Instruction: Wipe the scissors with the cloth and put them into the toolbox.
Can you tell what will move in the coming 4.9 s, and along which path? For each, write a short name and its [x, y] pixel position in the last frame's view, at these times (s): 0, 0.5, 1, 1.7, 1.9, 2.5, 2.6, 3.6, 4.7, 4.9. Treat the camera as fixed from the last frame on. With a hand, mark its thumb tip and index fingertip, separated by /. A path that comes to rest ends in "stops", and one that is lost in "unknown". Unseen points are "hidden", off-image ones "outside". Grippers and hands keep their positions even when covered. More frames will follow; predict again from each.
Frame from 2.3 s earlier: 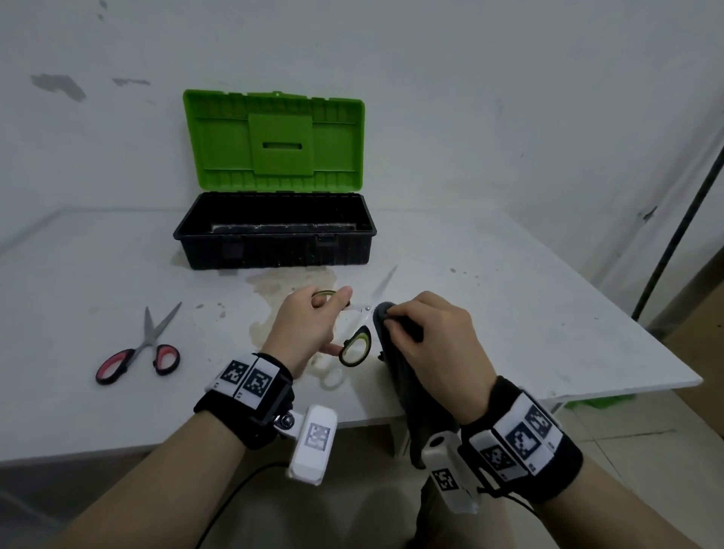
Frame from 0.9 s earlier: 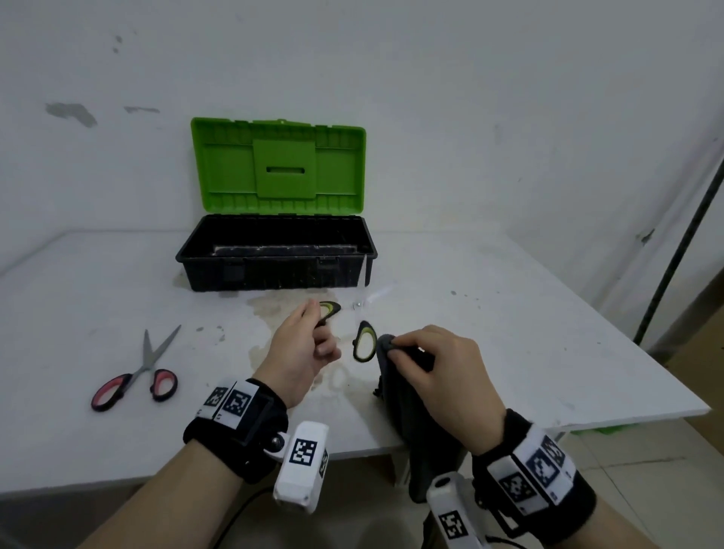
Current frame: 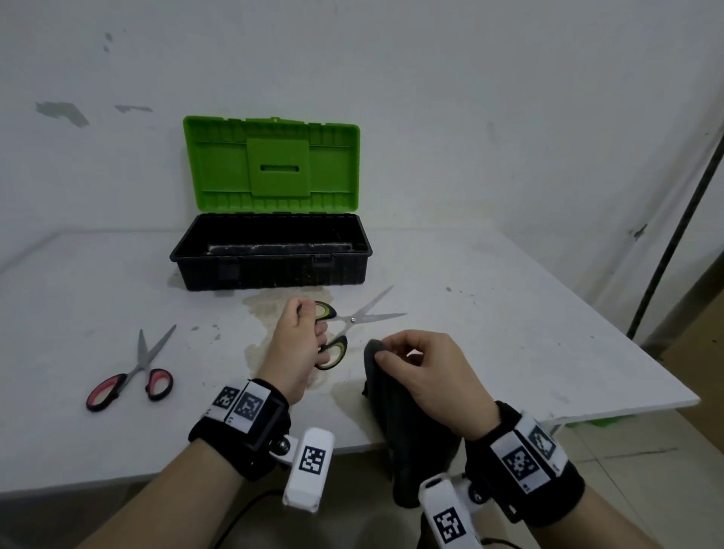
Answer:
green and black handled scissors: [350, 321] [354, 344] [361, 338] [363, 342] [350, 330] [354, 317] [355, 317] [324, 289] [332, 334] [334, 334]
dark grey cloth: [405, 419] [390, 410] [400, 411] [402, 401] [424, 394] [425, 401] stops
left hand: [310, 301]/[322, 314] [331, 308]/[339, 327] [321, 302]/[332, 320] [324, 305]/[335, 325] [314, 297]/[322, 319] [347, 339]/[349, 359] [344, 333]/[351, 360] [320, 320]/[293, 297] [315, 334]/[344, 345] [321, 331]/[330, 355]
right hand: [378, 353]/[378, 352] [375, 338]/[378, 342] [386, 337]/[387, 340] [401, 329]/[404, 336] [427, 314]/[427, 323] [417, 331]/[416, 337] [410, 331]/[411, 337] [402, 335]/[401, 342] [407, 331]/[406, 336] [408, 324]/[405, 331]

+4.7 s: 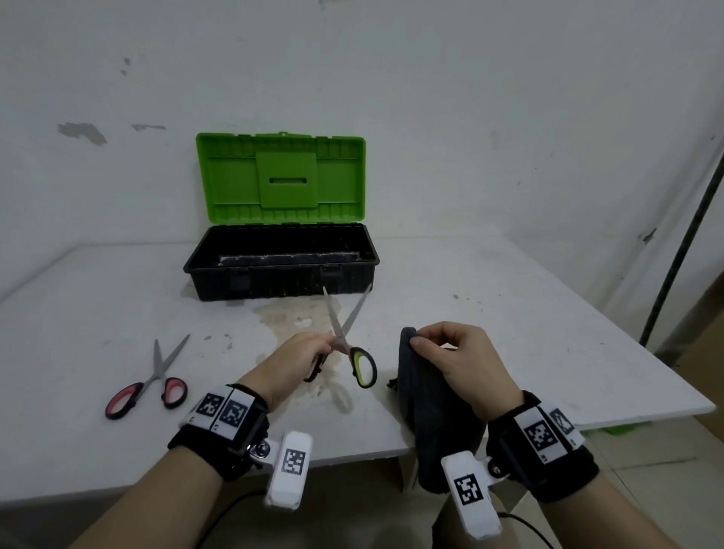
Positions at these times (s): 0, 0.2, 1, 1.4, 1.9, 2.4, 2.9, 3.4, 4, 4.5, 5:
green and black handled scissors: [342, 342] [343, 342] [364, 361] [371, 360] [366, 367] [371, 364] stops
dark grey cloth: [432, 410] [431, 408] [424, 402] [411, 417] [404, 411] [413, 426] [419, 429] [433, 398] [441, 399] [429, 413] [438, 406]
left hand: [325, 342]/[353, 353] [331, 339]/[339, 363] [367, 366]/[363, 378] [378, 365]/[372, 373] [370, 374]/[367, 380] [382, 372]/[378, 381] [377, 369]/[375, 376] [374, 371]/[373, 380] [380, 377]/[377, 387] stops
right hand: [415, 338]/[414, 344] [416, 332]/[413, 338] [412, 331]/[410, 314] [385, 349]/[380, 335] [390, 348]/[387, 343] [382, 357]/[382, 354] [386, 358]/[383, 352] [423, 324]/[420, 325] [437, 324]/[437, 328] [407, 341]/[407, 340] [418, 337]/[416, 336]

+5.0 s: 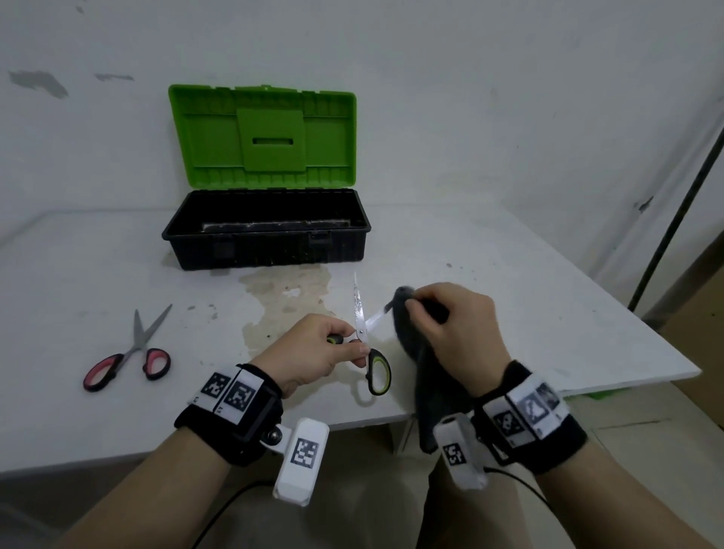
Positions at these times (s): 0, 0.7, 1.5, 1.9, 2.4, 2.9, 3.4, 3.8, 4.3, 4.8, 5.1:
green and black handled scissors: [362, 334] [365, 339] [366, 335] [344, 331] [348, 339] [350, 346] [349, 349] [357, 361] [361, 344] [361, 340] [368, 349]
dark grey cloth: [430, 374] [412, 399] [423, 371] [409, 378] [389, 385] [391, 390] [399, 371] [401, 373] [394, 376] [396, 380] [411, 359]
left hand: [368, 343]/[364, 356] [371, 353]/[367, 361] [354, 334]/[358, 338] [348, 338]/[337, 345] [351, 346]/[340, 350] [352, 344]/[348, 352] [353, 347]/[345, 360] [361, 360]/[348, 372] [365, 341]/[356, 352] [362, 338]/[354, 351] [369, 349]/[357, 362]
right hand: [410, 305]/[408, 304] [381, 336]/[381, 333] [403, 307]/[400, 302] [370, 320]/[359, 308] [355, 333]/[352, 327] [357, 331]/[355, 327] [383, 311]/[378, 307] [389, 307]/[389, 308] [372, 315]/[373, 314] [376, 316]/[372, 311] [402, 286]/[400, 289]

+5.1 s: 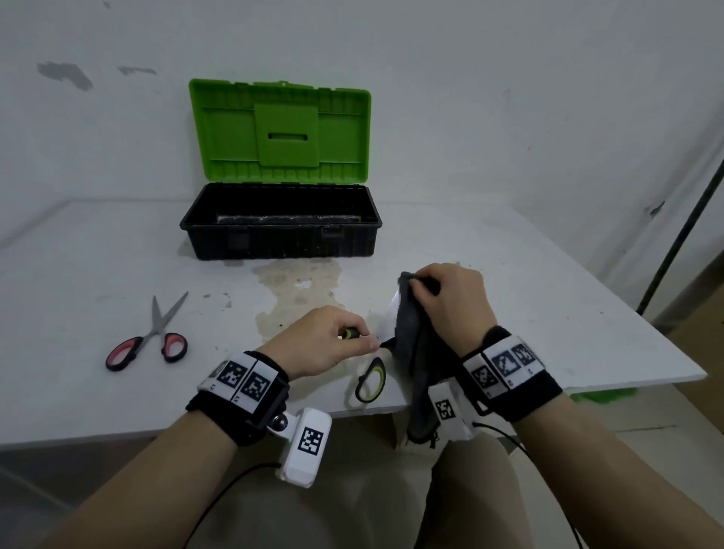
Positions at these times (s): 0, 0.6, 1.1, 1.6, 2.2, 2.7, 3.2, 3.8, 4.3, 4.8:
green and black handled scissors: [379, 340] [373, 321] [379, 313] [378, 307] [382, 312] [388, 318] [388, 320] [391, 317] [391, 310] [365, 282]
dark grey cloth: [420, 351] [412, 381] [405, 394] [412, 379] [420, 383] [421, 360] [435, 347] [432, 360] [436, 371] [438, 351]
left hand: [379, 339]/[368, 352] [345, 314]/[352, 314] [357, 311]/[356, 318] [350, 306]/[350, 315] [353, 305]/[351, 315] [358, 310]/[355, 320] [358, 315]/[354, 324] [360, 314]/[356, 324] [364, 306]/[362, 316] [336, 284]/[340, 293]
right hand: [414, 280]/[411, 283] [388, 307]/[386, 302] [368, 328]/[368, 330] [386, 315]/[389, 320] [386, 326]/[385, 331] [410, 287]/[411, 293] [443, 275]/[440, 280] [428, 291]/[428, 296] [412, 302]/[411, 305] [436, 275]/[436, 278]

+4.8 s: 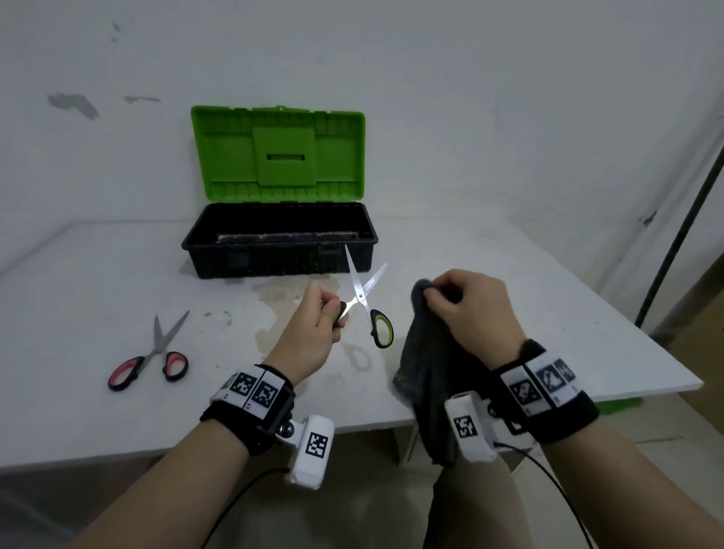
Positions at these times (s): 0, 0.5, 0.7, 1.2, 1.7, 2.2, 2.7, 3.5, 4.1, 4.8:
green and black handled scissors: [361, 298] [365, 278] [371, 274] [367, 275] [370, 282] [362, 263] [331, 211] [273, 241] hidden hidden
dark grey cloth: [431, 364] [422, 342] [464, 331] [464, 331] [464, 331] [464, 331] [464, 331] [464, 331] [464, 331] [408, 355]
left hand: [332, 300]/[336, 309] [340, 285]/[343, 292] [345, 282]/[351, 286] [348, 288]/[351, 284] [358, 301]/[358, 294] [336, 279]/[345, 279] [175, 235]/[174, 236] [189, 240]/[191, 237] [174, 235]/[178, 238] [160, 362]/[133, 369]
right hand: [429, 290]/[429, 293] [412, 284]/[416, 281] [388, 297]/[387, 305] [388, 297]/[387, 305] [387, 301]/[387, 305] [363, 291]/[375, 297] [329, 226]/[350, 246] [275, 247]/[273, 239] [279, 229]/[292, 236] [411, 320]/[433, 305]

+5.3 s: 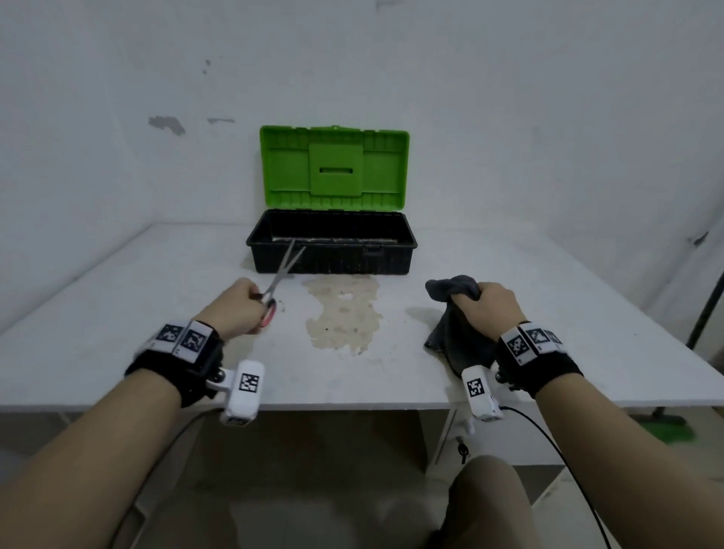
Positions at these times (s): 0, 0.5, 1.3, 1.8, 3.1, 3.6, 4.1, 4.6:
red and black handled scissors: [269, 293] [372, 312] [378, 330] [384, 335] [390, 328] [391, 324] [392, 334] [396, 326]
dark grey cloth: [456, 325] [446, 312] [440, 341] [416, 352] [414, 352] [419, 356] [432, 333] [422, 355]
left hand: [264, 311]/[264, 303] [372, 326]/[372, 322] [386, 332]/[381, 341] [394, 338]/[386, 344] [399, 333]/[385, 335] [401, 330]/[390, 337] [399, 341]/[390, 350] [404, 334]/[394, 340]
right hand: [455, 292]/[464, 304] [459, 261]/[449, 277] [450, 293]/[444, 283] [408, 316]/[404, 304] [399, 319]/[397, 308] [409, 310]/[411, 302] [439, 281]/[438, 282] [412, 306]/[411, 303]

